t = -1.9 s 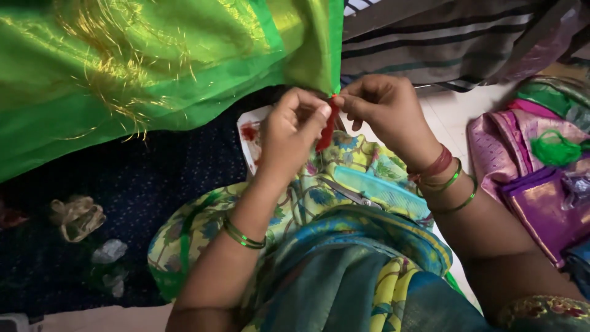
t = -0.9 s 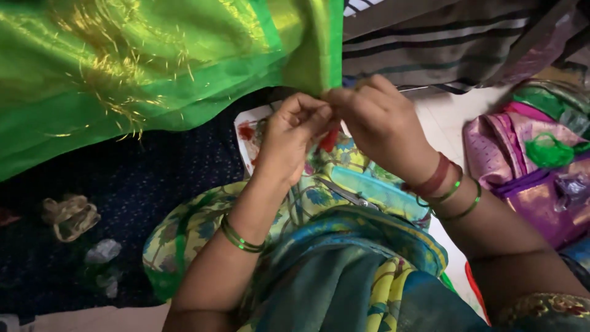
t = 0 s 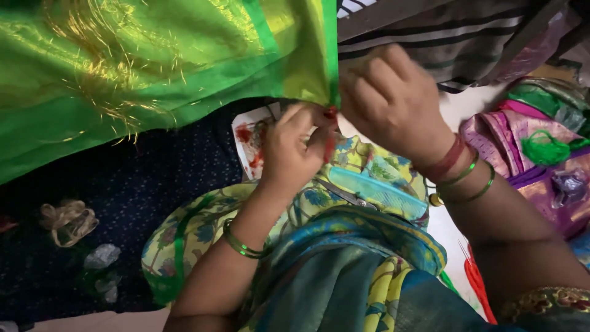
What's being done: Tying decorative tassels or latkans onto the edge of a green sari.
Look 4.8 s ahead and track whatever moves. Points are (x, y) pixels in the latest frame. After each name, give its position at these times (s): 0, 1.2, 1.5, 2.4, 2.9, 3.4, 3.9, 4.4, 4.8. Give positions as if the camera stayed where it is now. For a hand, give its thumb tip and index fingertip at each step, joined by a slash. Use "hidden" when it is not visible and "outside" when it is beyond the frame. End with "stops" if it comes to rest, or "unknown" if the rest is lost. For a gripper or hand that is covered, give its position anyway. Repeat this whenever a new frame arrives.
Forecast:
long red thread bundle: (330, 141) (327, 131) (330, 134) (323, 133) (324, 133) (327, 134) (325, 136) (323, 103) (328, 95)
left hand: (327, 124)/(328, 119) (320, 107)/(317, 102) (314, 102)/(309, 106) (316, 114)/(318, 109) (324, 115)/(317, 109) (322, 109)/(318, 109) (328, 120)/(325, 117) (325, 117)/(321, 117) (331, 106)/(325, 104)
right hand: (349, 85)/(342, 80) (358, 111)/(345, 101) (364, 116)/(343, 108) (331, 120)/(327, 96) (340, 114)/(335, 104) (362, 106)/(367, 103) (346, 127)/(347, 121) (402, 240)/(394, 216) (394, 248)/(388, 224)

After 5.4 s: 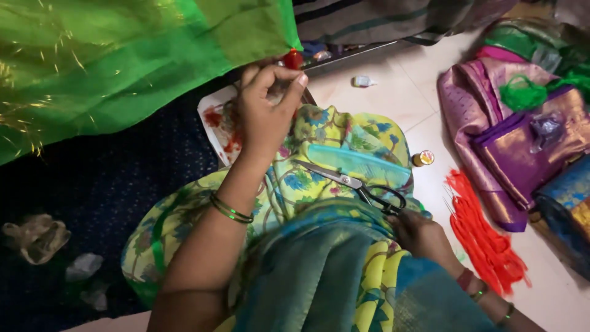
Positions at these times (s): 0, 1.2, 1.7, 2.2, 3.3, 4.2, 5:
black-handled scissors: (358, 185) (360, 134) (401, 113) (395, 77) (346, 66) (371, 120) (329, 222)
long red thread bundle: (293, 65) (279, 114) (273, 95) (283, 102) (284, 101) (271, 117) (213, 145)
left hand: (303, 78)/(297, 77) (263, 91)/(259, 91) (270, 60)/(270, 44) (283, 76)/(288, 72) (282, 83)/(287, 82) (258, 96)/(267, 96) (205, 99)/(228, 97)
right hand: (390, 225)/(397, 225) (397, 180)/(392, 171) (429, 144)/(429, 137) (426, 116)/(431, 92) (380, 113)/(388, 64) (402, 144)/(394, 131) (306, 180)/(288, 170)

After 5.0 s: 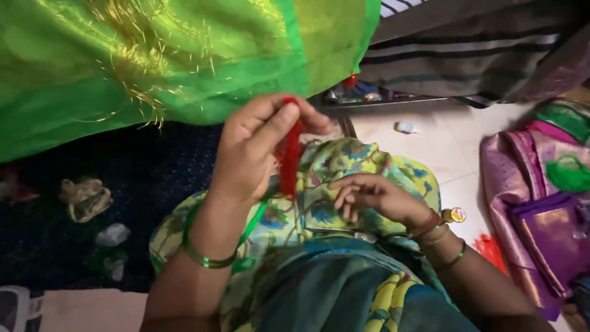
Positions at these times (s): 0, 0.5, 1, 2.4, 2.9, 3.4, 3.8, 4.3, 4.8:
long red thread bundle: (290, 149) (342, 160) (299, 151) (382, 163) (347, 137) (359, 140) (346, 150) (342, 149) (342, 157)
small red tassel: (350, 81) (350, 81) (350, 81) (374, 102) (370, 131) stops
green and gold sari: (180, 60) (180, 60) (180, 60) (203, 52) (187, 60) (181, 72) (182, 73) (178, 75) (171, 74)
left hand: (295, 109)/(313, 110) (341, 168)/(355, 171) (295, 153)/(291, 148) (365, 89)/(369, 79) (351, 116)/(353, 104) (354, 126)/(356, 114) (351, 126)/(356, 120) (349, 123)/(349, 107) (351, 97)/(378, 99)
right hand: (345, 199)/(328, 186) (359, 157)/(330, 153) (372, 128)/(373, 114) (403, 135)/(406, 130) (372, 121)/(365, 115) (376, 126)/(373, 123) (377, 126)/(373, 119) (367, 126)/(359, 113) (371, 139)/(353, 128)

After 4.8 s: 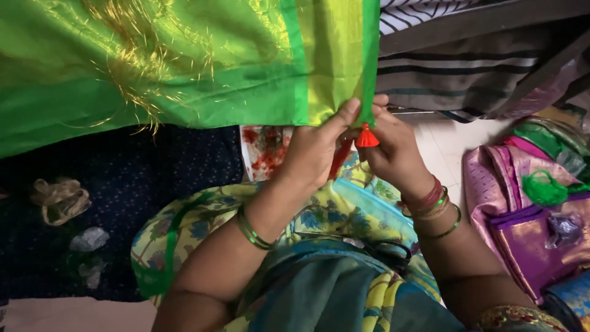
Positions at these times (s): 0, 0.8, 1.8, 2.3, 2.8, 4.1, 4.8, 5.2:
light blue comb: (372, 206) (372, 206) (372, 206) (372, 206) (372, 206) (372, 206) (409, 114) (399, 122)
long red thread bundle: (339, 159) hidden (344, 142) (412, 57) (440, 143) (341, 130) (327, 144) (322, 145)
green and gold sari: (189, 66) (188, 60) (193, 57) (192, 57) (201, 56) (203, 76) (191, 55) (183, 53)
left hand: (351, 100)/(376, 104) (342, 114)/(355, 116) (346, 103)/(360, 107) (344, 102)/(358, 111) (341, 120)/(350, 106) (337, 106)/(331, 89) (332, 99)/(336, 103) (332, 103)/(332, 112)
right hand: (367, 142)/(351, 130) (365, 110)/(366, 105) (391, 76)/(402, 75) unknown

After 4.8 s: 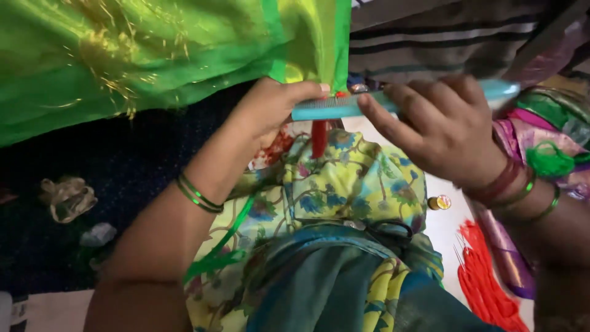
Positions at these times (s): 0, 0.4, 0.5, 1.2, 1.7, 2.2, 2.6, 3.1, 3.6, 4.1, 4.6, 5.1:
light blue comb: (396, 101) (387, 110) (391, 141) (383, 133) (347, 226) stops
long red thread bundle: (319, 136) (314, 137) (317, 129) (321, 117) (326, 105) (324, 138) (354, 141) (330, 137) (333, 134) (335, 132) (328, 140) (335, 131)
green and gold sari: (171, 53) (162, 52) (160, 45) (164, 47) (166, 44) (150, 44) (157, 41) (161, 42) (182, 70) (172, 59) (154, 57) (142, 56)
left hand: (321, 89)/(326, 93) (322, 93)/(323, 102) (322, 91)/(323, 97) (324, 93)/(322, 101) (326, 108)/(338, 110) (334, 101)/(331, 95) (329, 102)/(334, 89) (329, 109)/(334, 105) (327, 104)/(335, 101) (332, 100)/(339, 105) (334, 108)/(336, 108) (339, 104)/(349, 110)
right hand: (391, 130)/(361, 107) (384, 128)/(357, 109) (376, 144)/(353, 136) (374, 146)/(356, 138) (351, 153)/(346, 130) (341, 106)/(323, 114) (364, 128)/(347, 144) (329, 161)/(328, 180) (338, 88)/(334, 91) (330, 118)/(338, 97) (343, 103)/(330, 103) (372, 33)/(377, 38)

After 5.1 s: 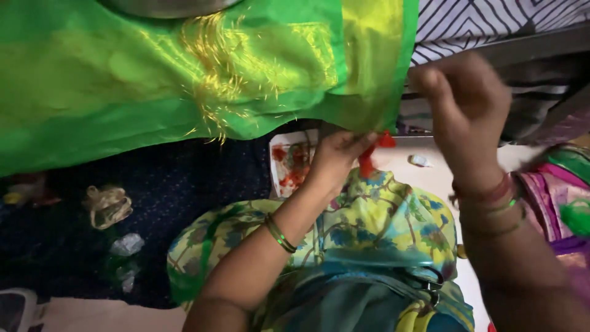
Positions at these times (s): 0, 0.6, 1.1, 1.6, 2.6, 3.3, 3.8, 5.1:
long red thread bundle: (367, 160) (364, 167) (361, 162) (359, 156) (362, 154) (354, 167) (345, 173) (347, 165)
green and gold sari: (207, 76) (198, 79) (220, 77) (222, 88) (225, 89) (222, 82) (217, 79) (225, 71)
gold thread strand: hidden (269, 54) (368, 159) (369, 164) (372, 174) (381, 171) (353, 124) (364, 140)
left hand: (374, 135)/(382, 142) (372, 135)/(374, 143) (369, 133)/(375, 138) (349, 128)/(355, 134) (360, 133)/(367, 142) (365, 138)/(364, 150) (356, 138)/(352, 140) (360, 141)/(361, 139)
right hand: (418, 78)/(421, 83) (280, 44)/(286, 38) (383, 160)/(379, 155) (587, 185)/(580, 177) (394, 190)/(392, 163) (401, 185)/(398, 175) (377, 130)/(362, 123) (375, 137)/(380, 125)

